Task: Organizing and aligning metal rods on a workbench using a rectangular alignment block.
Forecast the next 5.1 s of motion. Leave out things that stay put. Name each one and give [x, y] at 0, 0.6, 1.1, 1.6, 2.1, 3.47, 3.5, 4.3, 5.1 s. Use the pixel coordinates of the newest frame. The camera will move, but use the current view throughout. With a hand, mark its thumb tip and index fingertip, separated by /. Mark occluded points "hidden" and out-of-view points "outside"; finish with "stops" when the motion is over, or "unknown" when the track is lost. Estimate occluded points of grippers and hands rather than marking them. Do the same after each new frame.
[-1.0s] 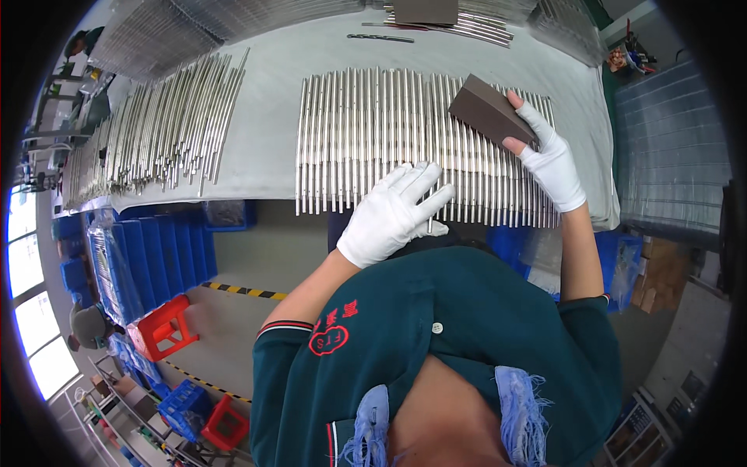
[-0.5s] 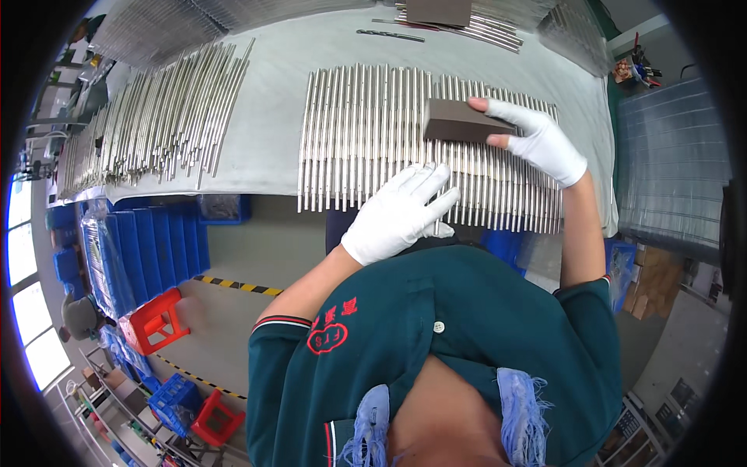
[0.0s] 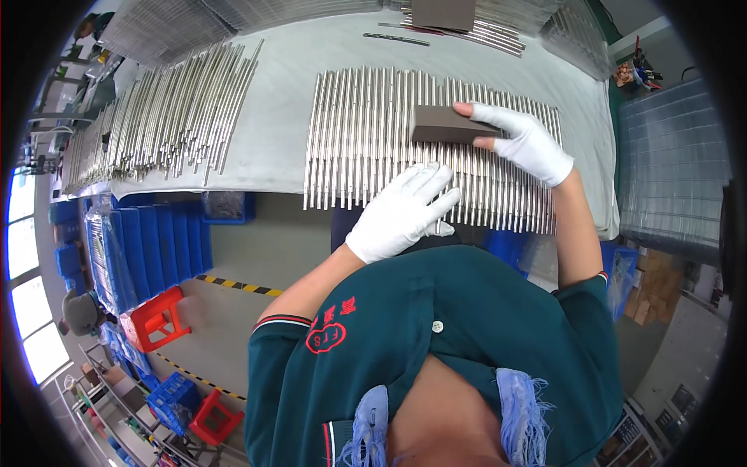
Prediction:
dark brown rectangular block: [455, 125] [369, 41] [334, 45] [293, 59] [337, 51] [472, 84] [486, 76] [622, 104] [583, 106]
row of parallel metal rods: [432, 147] [432, 142] [432, 141] [429, 144] [425, 146] [415, 148] [415, 148] [437, 149] [448, 151]
left hand: [446, 234]/[455, 190] [444, 231]/[455, 185] [362, 202]/[324, 149] [366, 220]/[334, 148] [363, 200]/[379, 162] [393, 225]/[386, 173] [392, 226]/[384, 173] [369, 190]/[350, 148] [364, 151]/[340, 117]
right hand: [478, 143]/[456, 106] [395, 43]/[379, 29] [360, 33]/[339, 34] [308, 39]/[297, 44] [357, 36]/[344, 38] [490, 117]/[493, 67] [505, 105]/[516, 57] [633, 146]/[617, 111] [587, 127]/[589, 112]

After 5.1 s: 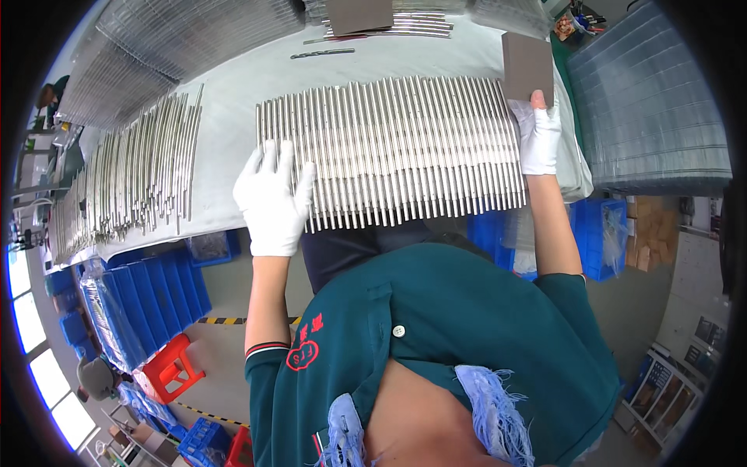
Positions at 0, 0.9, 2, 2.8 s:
dark brown rectangular block: [528, 69] [549, 65] [508, 121] [464, 131]
left hand: [314, 169]/[285, 141] [478, 214]/[483, 171] [484, 229]/[490, 188] [486, 230]/[492, 187]
right hand: [535, 89]/[536, 73] [552, 87]/[567, 72] [523, 138]/[515, 99] [488, 143]/[473, 110]

